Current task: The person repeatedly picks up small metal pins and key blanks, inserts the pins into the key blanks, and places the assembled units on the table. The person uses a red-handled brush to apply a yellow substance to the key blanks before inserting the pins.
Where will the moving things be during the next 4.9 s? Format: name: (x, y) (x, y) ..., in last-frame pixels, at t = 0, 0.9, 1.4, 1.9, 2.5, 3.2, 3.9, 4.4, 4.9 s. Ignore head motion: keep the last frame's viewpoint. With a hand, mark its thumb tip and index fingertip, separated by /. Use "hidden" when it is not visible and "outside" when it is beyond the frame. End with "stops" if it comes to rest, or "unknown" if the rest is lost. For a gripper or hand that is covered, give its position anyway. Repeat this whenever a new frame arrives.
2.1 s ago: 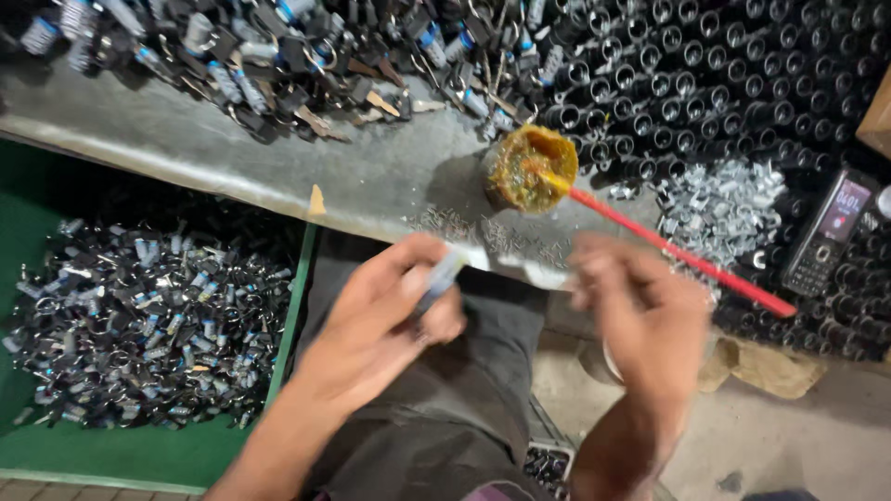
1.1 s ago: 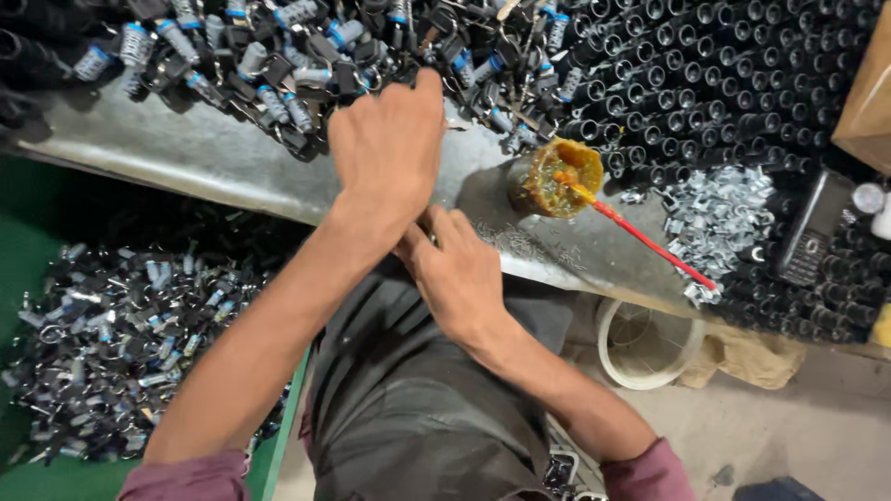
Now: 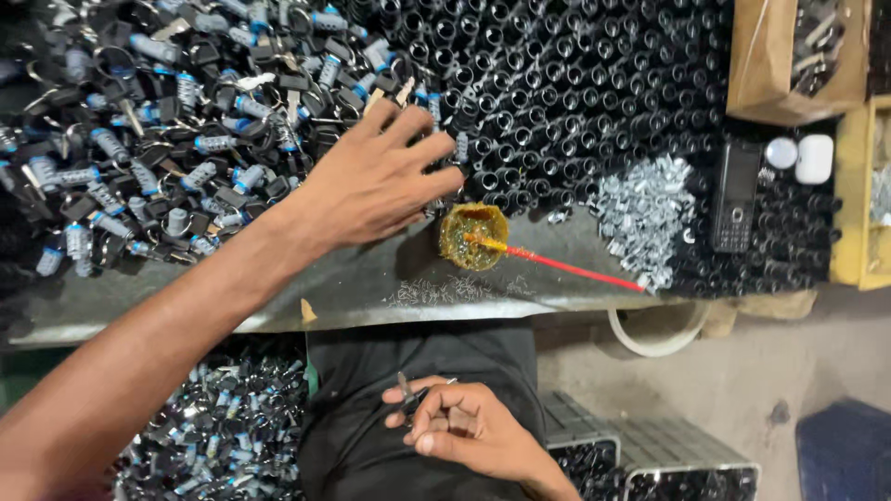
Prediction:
black-headed keys: (411, 399) (522, 367) (527, 363) (524, 372) (766, 173) hidden hidden hidden hidden
grey-blue lock cylinder with keys: hidden hidden hidden hidden hidden hidden (368, 278) (457, 341) (471, 372)
left hand: (416, 213)/(441, 184) (343, 251)/(347, 212) (439, 120)/(443, 92) (423, 121)/(408, 79) (378, 138)/(366, 109) (389, 151)/(403, 137) (376, 273)/(382, 266) (449, 357)/(457, 334) (454, 375)/(473, 357)
right hand: (420, 443)/(418, 436) (548, 403)/(544, 397) (544, 399)/(544, 393) (539, 414)/(540, 407) (761, 216)/(760, 208) (759, 261)/(769, 245) (513, 332)/(508, 329) (469, 350)/(483, 341) (482, 385)/(492, 325)

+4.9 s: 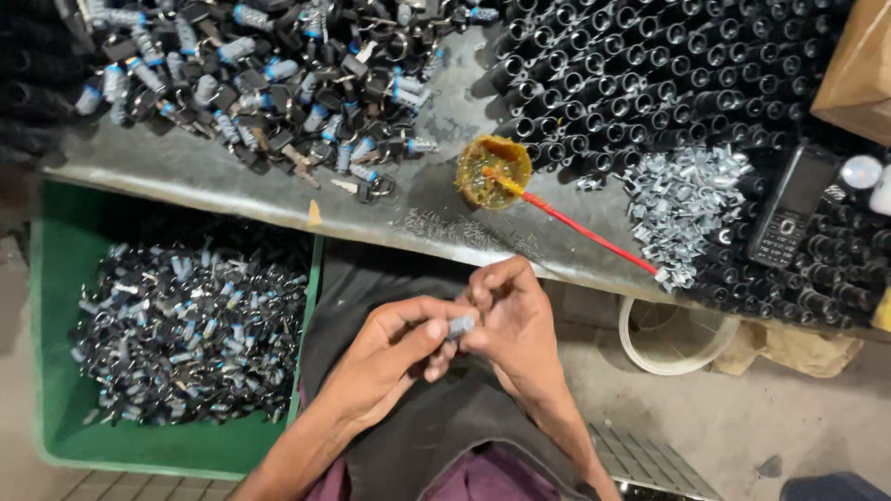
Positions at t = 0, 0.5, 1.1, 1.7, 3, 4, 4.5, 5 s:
red-handled brush: (574, 224) (615, 229) (615, 227) (569, 216) stops
grey-blue lock cylinder with keys: (458, 327) (457, 200) (458, 209) hidden hidden hidden hidden hidden
grey-blue lock cylinder with keys: hidden hidden hidden hidden (413, 261) (415, 292) (406, 241) (362, 283)
grey-blue lock cylinder with keys: hidden hidden hidden hidden (377, 250) (399, 291) (351, 242) (295, 185)
left hand: (440, 325)/(464, 314) (432, 207)/(450, 206) (432, 209)/(452, 203) (424, 145)/(422, 127) (376, 260)/(388, 244) (400, 292)/(411, 277) (331, 177)/(323, 150) (372, 293)/(373, 288)
right hand: (466, 342)/(490, 287) (622, 239)/(629, 225) (621, 229)/(630, 216) (410, 263)/(404, 236) (426, 270)/(426, 257) (437, 301)/(436, 293) (435, 254)/(438, 246) (449, 304)/(452, 292)

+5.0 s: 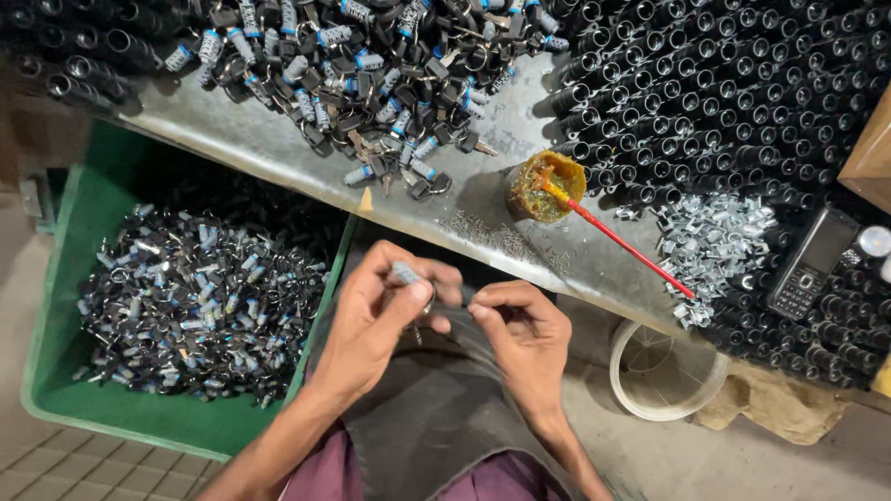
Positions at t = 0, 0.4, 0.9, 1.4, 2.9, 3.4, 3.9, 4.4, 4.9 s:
red-handled brush: (617, 239) (617, 239) (617, 239) (639, 244) (595, 188) stops
grey-blue lock cylinder with keys: (406, 276) (441, 291) (459, 303) (496, 223) hidden hidden hidden hidden hidden
grey-blue lock cylinder with keys: (423, 171) (423, 171) (423, 171) (423, 171) (403, 240) (422, 253) (447, 253) (422, 199) (452, 273)
left hand: (416, 287)/(415, 283) (432, 298)/(449, 284) (443, 306)/(460, 299) (473, 227)/(484, 223) (395, 238)/(410, 241) (457, 264)/(454, 250) (473, 252)/(471, 243) (433, 195)/(424, 183) (442, 284)/(454, 266)
right hand: (478, 311)/(483, 300) (469, 320)/(479, 314) (461, 315)/(476, 308) (653, 258)/(656, 248) (439, 253)/(441, 230) (475, 241)/(477, 229) (469, 246)/(471, 238) (470, 225)/(482, 222) (462, 293)/(473, 287)

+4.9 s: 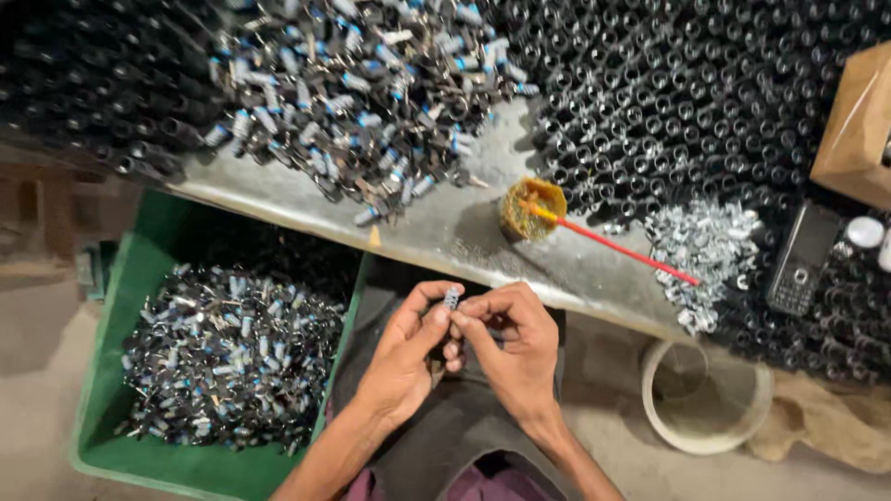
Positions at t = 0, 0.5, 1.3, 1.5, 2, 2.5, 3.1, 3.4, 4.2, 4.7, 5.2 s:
red-handled brush: (613, 245) (613, 245) (623, 254) (629, 270) (622, 254) (622, 254) (622, 254) (622, 254) (626, 270) (606, 260) (606, 260)
grey-blue lock cylinder with keys: (368, 216) (368, 216) (368, 216) (368, 216) (368, 216) (366, 220) (451, 300) (466, 307) (502, 236) hidden hidden
grey-blue lock cylinder with keys: (451, 299) (464, 317) (493, 249) (501, 236) (378, 304) hidden hidden hidden hidden hidden hidden
left hand: (443, 312)/(454, 296) (451, 322)/(470, 311) (473, 255)/(483, 250) (479, 245)/(493, 244) (375, 307)/(392, 285) (370, 224)/(358, 208) (443, 307)/(459, 296) (453, 317)/(467, 309) (475, 242)/(488, 244) (362, 312)/(356, 296) (422, 199)/(415, 191)
right hand: (462, 318)/(472, 311) (476, 329)/(484, 320) (642, 269)/(648, 258) (657, 282)/(658, 274) (506, 323)/(503, 301) (424, 279)/(425, 266) (472, 323)/(480, 311) (472, 326)/(482, 315) (652, 277)/(650, 268) (526, 326)/(519, 311) (437, 282)/(441, 254)

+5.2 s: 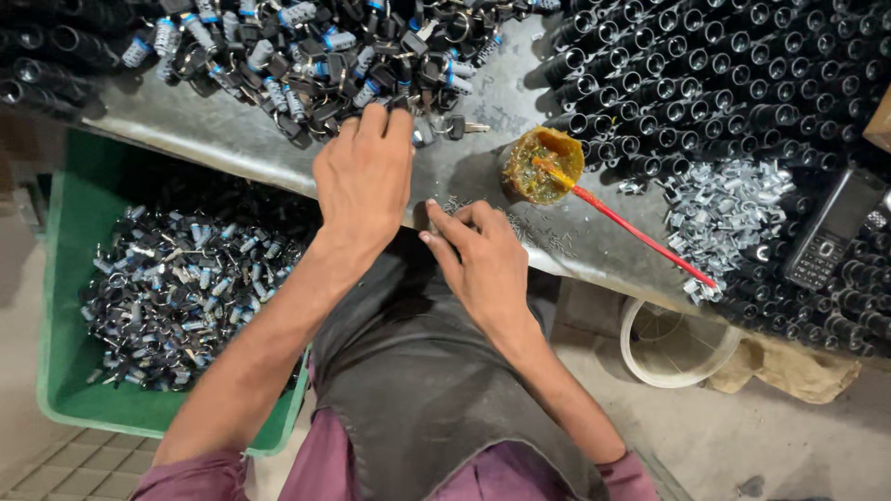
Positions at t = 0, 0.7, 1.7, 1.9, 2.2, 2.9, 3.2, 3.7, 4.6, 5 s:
red-handled brush: (626, 225) (626, 225) (626, 225) (626, 225) (626, 225) (656, 240) (650, 222) (627, 225) stops
grey-blue lock cylinder with keys: (416, 134) (408, 223) (415, 225) (438, 245) (449, 256) (501, 185) (491, 211) hidden hidden hidden
grey-blue lock cylinder with keys: (386, 138) (386, 138) (386, 138) (386, 138) (386, 138) (386, 138) (386, 138) (386, 138) (457, 258) (463, 274)
left hand: (407, 139)/(399, 129) (402, 223)/(433, 235) (418, 234)/(431, 213) (430, 255)/(443, 244) (435, 264)/(451, 252) (474, 197)/(488, 197) (468, 213)/(499, 207) (386, 178)/(360, 167) (445, 273)/(457, 255) (450, 286)/(466, 270)
right hand: (425, 239)/(429, 206) (456, 271)/(473, 264) (448, 255)/(459, 248) (450, 264)/(461, 254) (458, 268)/(470, 257) (663, 245)/(663, 232) (624, 233)/(620, 216) (399, 233)/(399, 201) (469, 281)/(481, 273) (474, 290)/(486, 282)

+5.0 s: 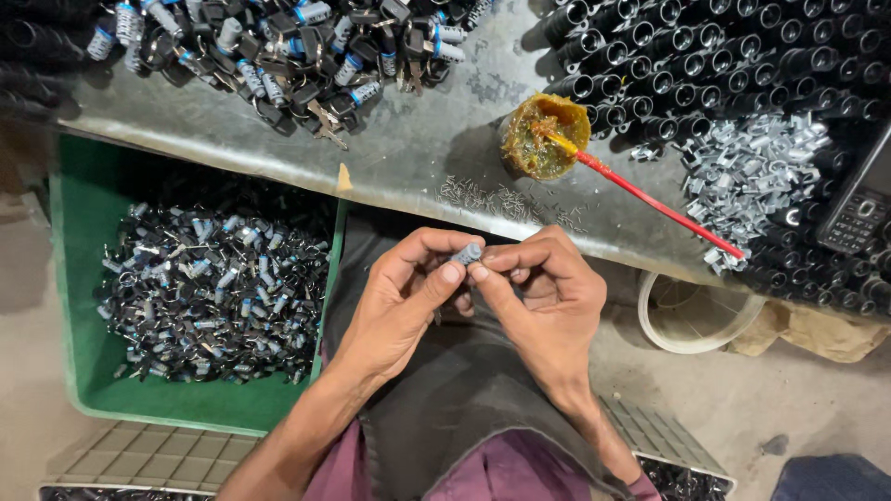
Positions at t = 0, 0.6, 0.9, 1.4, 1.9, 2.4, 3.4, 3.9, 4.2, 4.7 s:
red-handled brush: (640, 195) (661, 194) (653, 209) (654, 198) (654, 198) (654, 198) (654, 198) (654, 198) (688, 217) (671, 187)
grey-blue lock cylinder with keys: (466, 257) (494, 171) (498, 165) hidden hidden hidden hidden hidden hidden hidden
grey-blue lock cylinder with keys: hidden hidden hidden hidden (327, 79) (375, 222) (436, 242) (471, 230) (503, 163) (454, 230)
left hand: (454, 270)/(471, 251) (473, 179)/(486, 175) (474, 175)/(490, 173) (417, 122)/(417, 101) (322, 76)/(342, 82) (374, 189)/(391, 222) (421, 255)/(439, 242) (446, 243)/(457, 227) (479, 169)/(493, 169) (453, 228)/(485, 216)
right hand: (480, 272)/(492, 264) (666, 200)/(674, 187) (668, 215)/(669, 204) (595, 229)/(577, 218) (446, 233)/(445, 204) (425, 217)/(424, 173) (450, 258)/(459, 246) (647, 217)/(656, 188) (694, 213)/(694, 201) (622, 194)/(604, 194)

